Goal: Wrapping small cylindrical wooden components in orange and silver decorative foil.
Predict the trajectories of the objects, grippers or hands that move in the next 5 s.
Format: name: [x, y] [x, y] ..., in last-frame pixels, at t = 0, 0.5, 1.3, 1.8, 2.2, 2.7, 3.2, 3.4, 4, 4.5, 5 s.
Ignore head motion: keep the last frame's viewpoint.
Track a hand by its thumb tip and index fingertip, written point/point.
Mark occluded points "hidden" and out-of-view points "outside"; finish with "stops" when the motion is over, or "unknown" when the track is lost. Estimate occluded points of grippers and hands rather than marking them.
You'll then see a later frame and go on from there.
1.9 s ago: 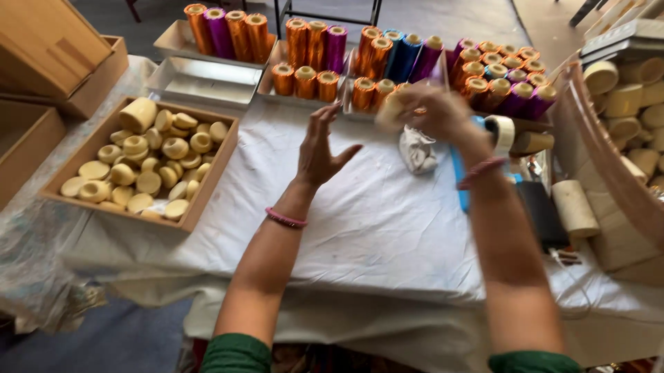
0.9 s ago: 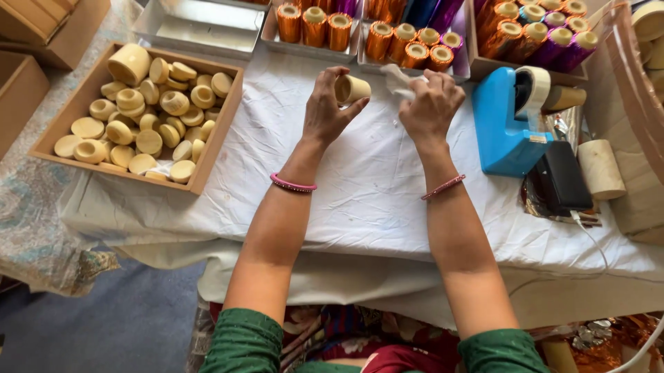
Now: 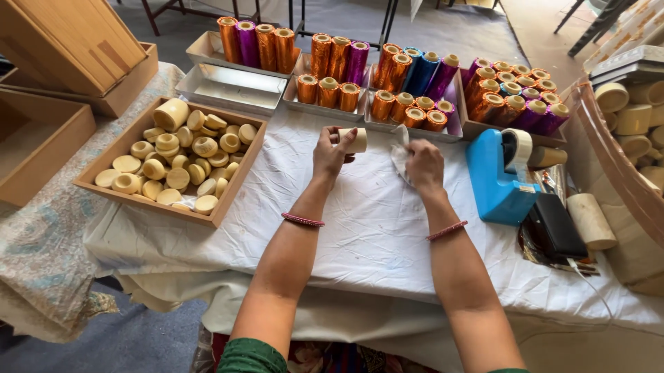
small hollow wooden cylinder: [353, 140] hidden hidden [377, 151] [356, 137] [362, 142] hidden hidden hidden [367, 159] hidden
white wiping rag: [400, 153] [370, 139] [339, 145] [400, 142] [373, 134] [371, 153] [354, 138] [366, 132] [354, 127] [378, 159] [361, 146]
left hand: [354, 128]/[342, 129] [375, 147]/[365, 138] [353, 136]/[361, 137] [391, 155]/[369, 137] [365, 131]/[357, 130] [349, 122]/[353, 132] [343, 122]/[351, 129] [350, 122]/[361, 133] [337, 124]/[356, 126] [366, 141]/[364, 140] [344, 127]/[358, 138]
right hand: [409, 151]/[403, 146] [378, 139]/[379, 138] [342, 165]/[348, 135] [408, 135]/[413, 128] [373, 140]/[386, 120] [375, 145]/[373, 140] [361, 151]/[364, 127] [366, 144]/[372, 123] [354, 154]/[353, 135] [378, 134]/[370, 139] [353, 158]/[362, 131]

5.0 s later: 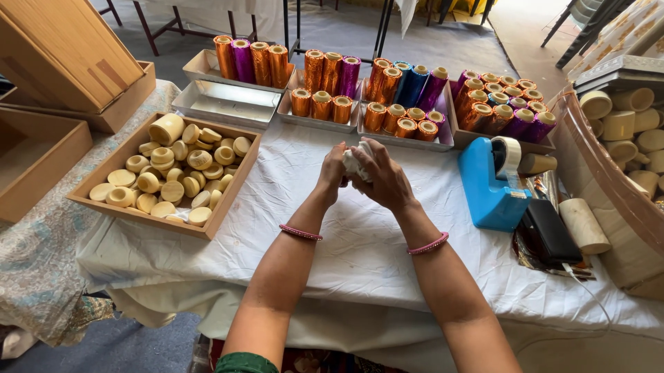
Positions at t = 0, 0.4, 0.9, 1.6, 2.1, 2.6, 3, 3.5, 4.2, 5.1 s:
white wiping rag: [357, 162] [372, 168] [367, 163] [376, 152] [372, 158] [366, 172] [363, 174] [366, 173] hidden hidden
left hand: [340, 143]/[354, 154] [359, 146]/[355, 145] [355, 142]/[356, 149] [372, 171]/[364, 145] [363, 162]/[353, 142] [359, 156]/[354, 145] [353, 157]/[349, 142] [358, 157]/[356, 147] [353, 154]/[352, 145] [353, 161]/[355, 148]
right hand: [349, 174]/[357, 147] [373, 146]/[365, 150] [361, 156]/[368, 150] [371, 150]/[374, 141] [364, 156]/[366, 151] [363, 159]/[364, 156] [356, 164]/[357, 159] [360, 159]/[361, 155] [357, 162]/[358, 158] [362, 160]/[362, 157]

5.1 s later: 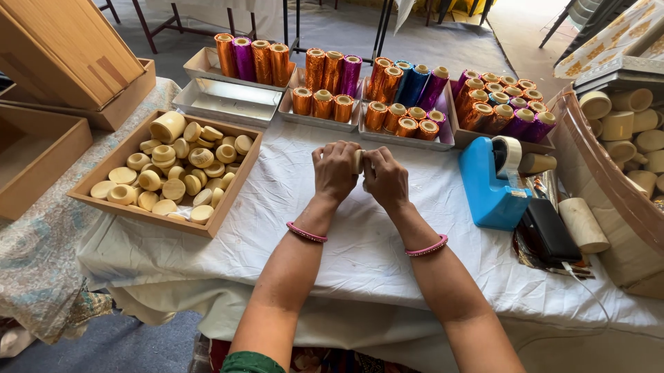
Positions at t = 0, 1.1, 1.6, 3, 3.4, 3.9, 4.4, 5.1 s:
small hollow wooden cylinder: [357, 160] [349, 158] [347, 158] [348, 147] [351, 154] [354, 163] [347, 156] [336, 160]
white wiping rag: hidden [364, 179] hidden [375, 159] [354, 160] [357, 183] [360, 167] [359, 147]
left hand: [354, 160]/[356, 147] [355, 165]/[351, 146] [353, 162]/[350, 146] [364, 144]/[339, 132] [346, 142]/[354, 154] [355, 147]/[347, 145] [348, 143]/[338, 141] [319, 140]/[332, 155]
right hand: [364, 160]/[363, 157] [356, 175]/[358, 170] [357, 166]/[357, 160] [380, 148]/[382, 141] [357, 165]/[347, 150] [363, 165]/[354, 164] [364, 155]/[358, 155] [362, 164]/[351, 143]

